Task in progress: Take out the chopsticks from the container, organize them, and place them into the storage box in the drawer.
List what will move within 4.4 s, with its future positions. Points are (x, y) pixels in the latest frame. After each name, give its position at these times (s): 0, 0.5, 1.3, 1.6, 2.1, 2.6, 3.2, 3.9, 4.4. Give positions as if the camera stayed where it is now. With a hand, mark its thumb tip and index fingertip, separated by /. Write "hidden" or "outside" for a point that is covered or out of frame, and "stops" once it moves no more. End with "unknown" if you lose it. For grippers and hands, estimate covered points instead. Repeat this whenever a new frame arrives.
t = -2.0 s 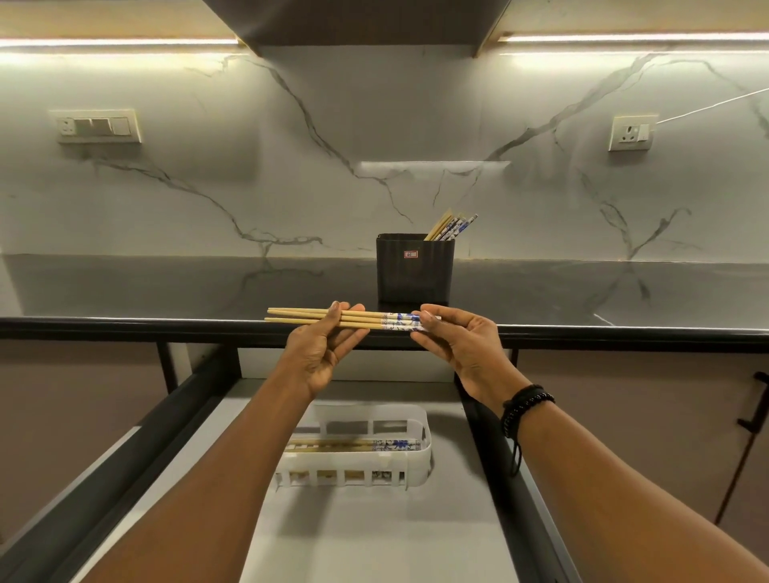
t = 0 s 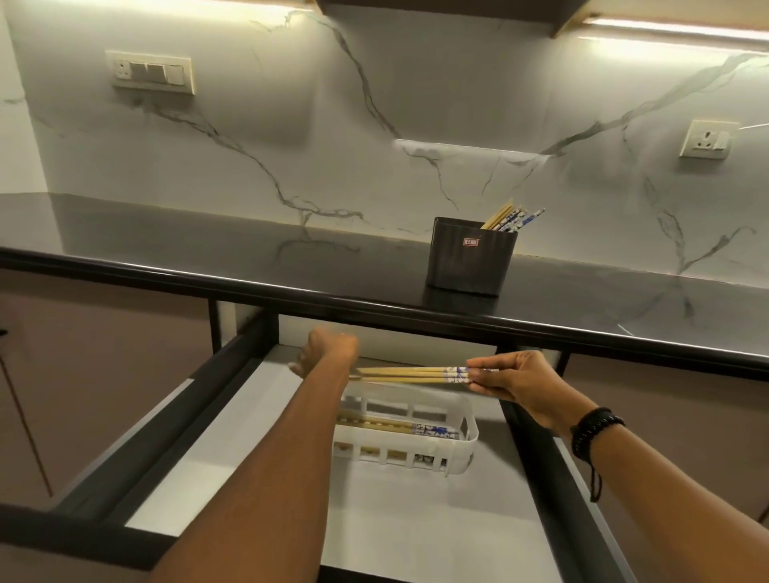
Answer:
bunch of wooden chopsticks with blue-white ends: (390, 375) (373, 409) (392, 428) (392, 428) (392, 428) (392, 428) hidden hidden hidden
right hand: (476, 375)/(469, 371) (440, 405)/(435, 403) (456, 370)/(455, 358) (465, 350)/(469, 332) (493, 311)/(503, 292) (521, 229)/(542, 220) (499, 196)/(507, 196) (495, 190)/(505, 184) (496, 201)/(498, 203)

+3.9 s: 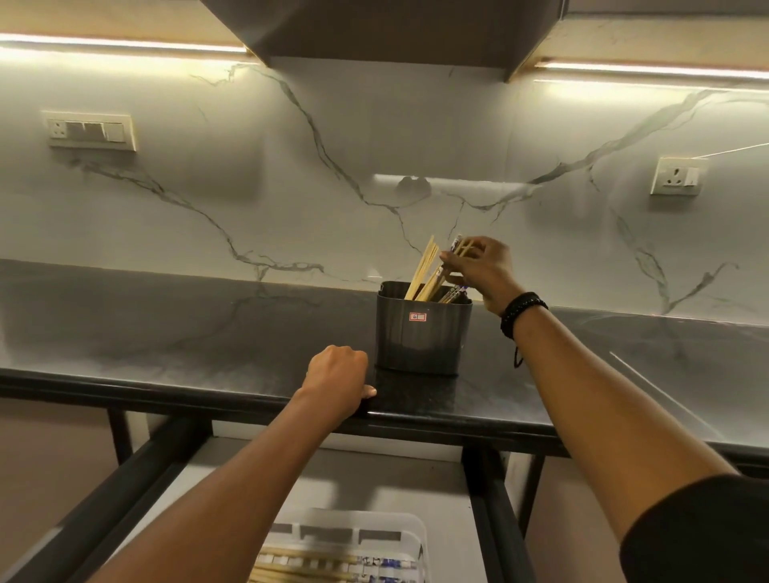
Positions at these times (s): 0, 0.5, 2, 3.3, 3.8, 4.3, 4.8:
bunch of wooden chopsticks with blue-white ends: (437, 281) (443, 286) (476, 248) (391, 408) (393, 385) (320, 403) (381, 423)
left hand: (375, 383)/(353, 379) (375, 385)/(356, 379) (370, 383)/(351, 414) (353, 414)/(290, 349) (350, 417)/(357, 421) (341, 388)/(357, 406) (381, 435)/(383, 445)
right hand: (443, 257)/(456, 248) (444, 271)/(448, 271) (511, 225)/(518, 216) (482, 427)/(470, 412) (487, 421)/(474, 409) (401, 457)/(398, 442) (420, 426)/(414, 429)

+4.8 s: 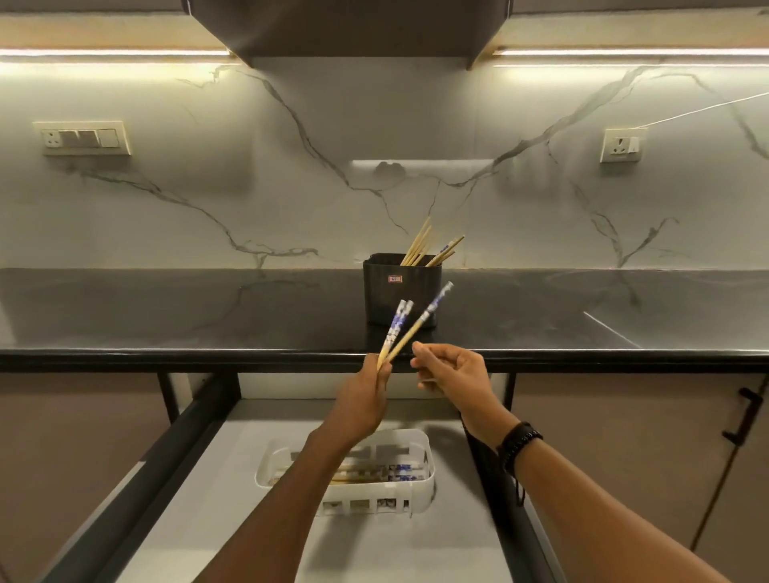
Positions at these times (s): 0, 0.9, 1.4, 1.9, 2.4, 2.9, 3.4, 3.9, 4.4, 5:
bunch of wooden chopsticks with blue-white ends: (387, 355) (409, 370) (403, 369) (404, 367) (411, 348) (385, 349) (377, 346) (370, 346) (359, 347) (363, 345)
left hand: (388, 362)/(390, 371) (397, 382)/(386, 378) (382, 377)/(365, 389) (380, 379)/(365, 382) (390, 365)/(377, 353) (367, 342)/(373, 340) (356, 341)/(364, 339) (352, 339)/(362, 338) stops
right hand: (417, 348)/(413, 353) (441, 350)/(439, 352) (443, 346)/(442, 349) (442, 347)/(438, 348) (461, 339)/(460, 334) (436, 341)/(429, 336) (466, 325)/(438, 323) (454, 327)/(422, 331) (440, 338)/(426, 335) (443, 337)/(427, 327)

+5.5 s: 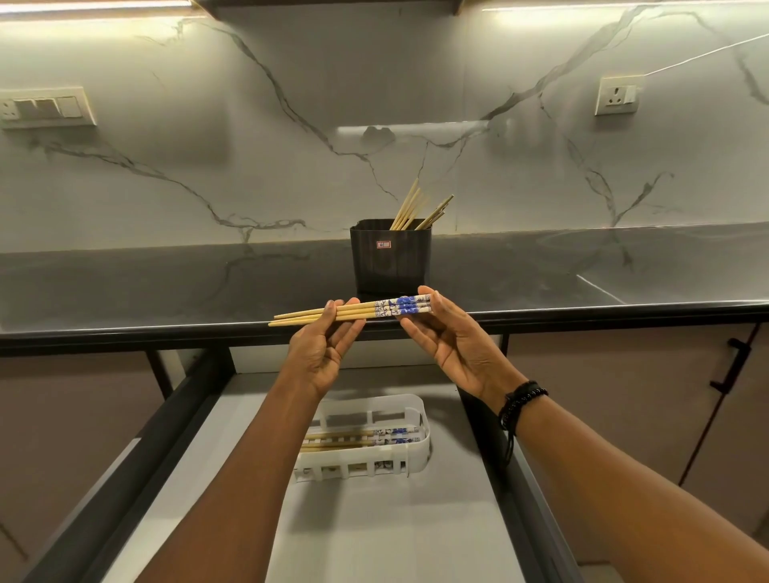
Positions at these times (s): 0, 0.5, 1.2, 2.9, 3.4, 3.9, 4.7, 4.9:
bunch of wooden chopsticks with blue-white ends: (352, 311) (348, 317) (350, 322) (341, 426) (348, 437) (348, 437) (348, 437) hidden
right hand: (433, 300)/(415, 292) (430, 302)/(418, 298) (417, 326)/(410, 316) (403, 407)/(395, 401) (399, 426)/(387, 413) (395, 353)/(393, 342) (414, 198)/(422, 201) (409, 202)/(416, 195)

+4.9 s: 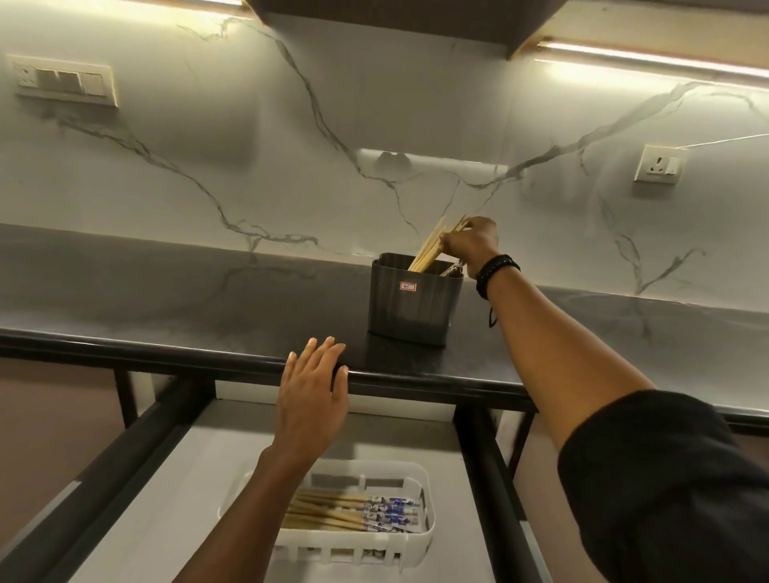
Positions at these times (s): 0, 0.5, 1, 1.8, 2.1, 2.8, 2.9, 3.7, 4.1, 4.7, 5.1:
bunch of wooden chopsticks with blue-white ends: (433, 255) (419, 253) (447, 256) (440, 261) (445, 260) (481, 242) (483, 241) (413, 362) (396, 369) (388, 366) (380, 366)
left hand: (342, 367)/(342, 346) (346, 363)/(348, 356) (344, 367)/(347, 353) (346, 367)/(347, 352) (346, 366)/(347, 351) (352, 374)/(350, 353) (354, 376)/(352, 355) (355, 354)/(360, 345) (340, 354)/(345, 346) (320, 352)/(324, 348) (300, 347)/(304, 345)
right hand: (441, 243)/(450, 237) (413, 244)/(419, 245) (446, 238)/(451, 242) (439, 243)/(463, 245) (444, 245)/(452, 245) (498, 218)/(503, 227) (510, 215)/(514, 226) (466, 356)/(459, 361) (450, 371)/(442, 373) (449, 374)/(443, 368) (464, 371)/(458, 366)

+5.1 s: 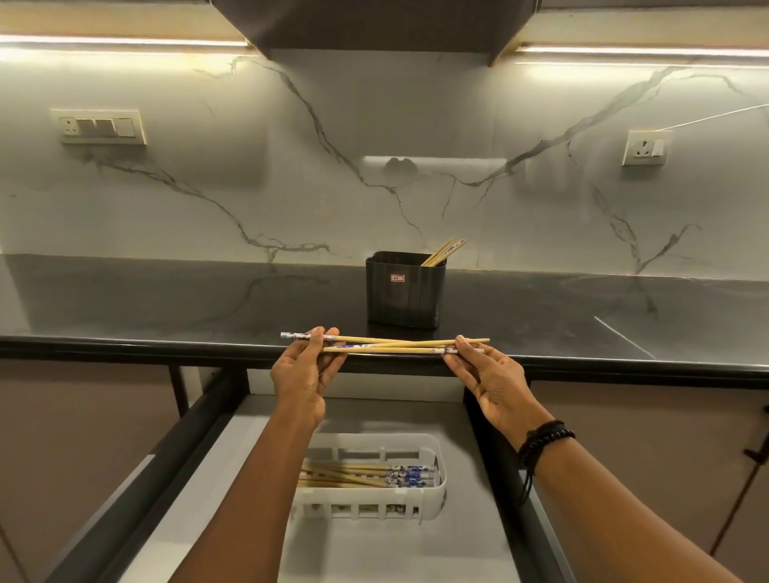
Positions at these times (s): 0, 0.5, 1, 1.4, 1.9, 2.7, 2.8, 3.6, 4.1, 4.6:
bunch of wooden chopsticks with blue-white ends: (388, 345) (391, 349) (384, 365) (430, 427) (433, 441) (416, 417) (417, 419) (433, 380) (424, 386) (434, 354)
left hand: (322, 333)/(324, 331) (340, 341)/(339, 338) (319, 334)/(318, 331) (399, 368)/(400, 365) (409, 381)/(412, 372) (377, 353)/(375, 337) (379, 353)/(379, 340) (422, 391)/(422, 399) (411, 411)/(417, 422) (429, 366)/(438, 394)
right hand: (459, 343)/(456, 342) (449, 349)/(446, 346) (493, 332)/(492, 335) (415, 359)/(419, 355) (406, 359)/(404, 364) (402, 399)/(392, 414) (401, 400)/(391, 414) (437, 348)/(426, 347) (454, 342)/(441, 336) (478, 333)/(474, 325)

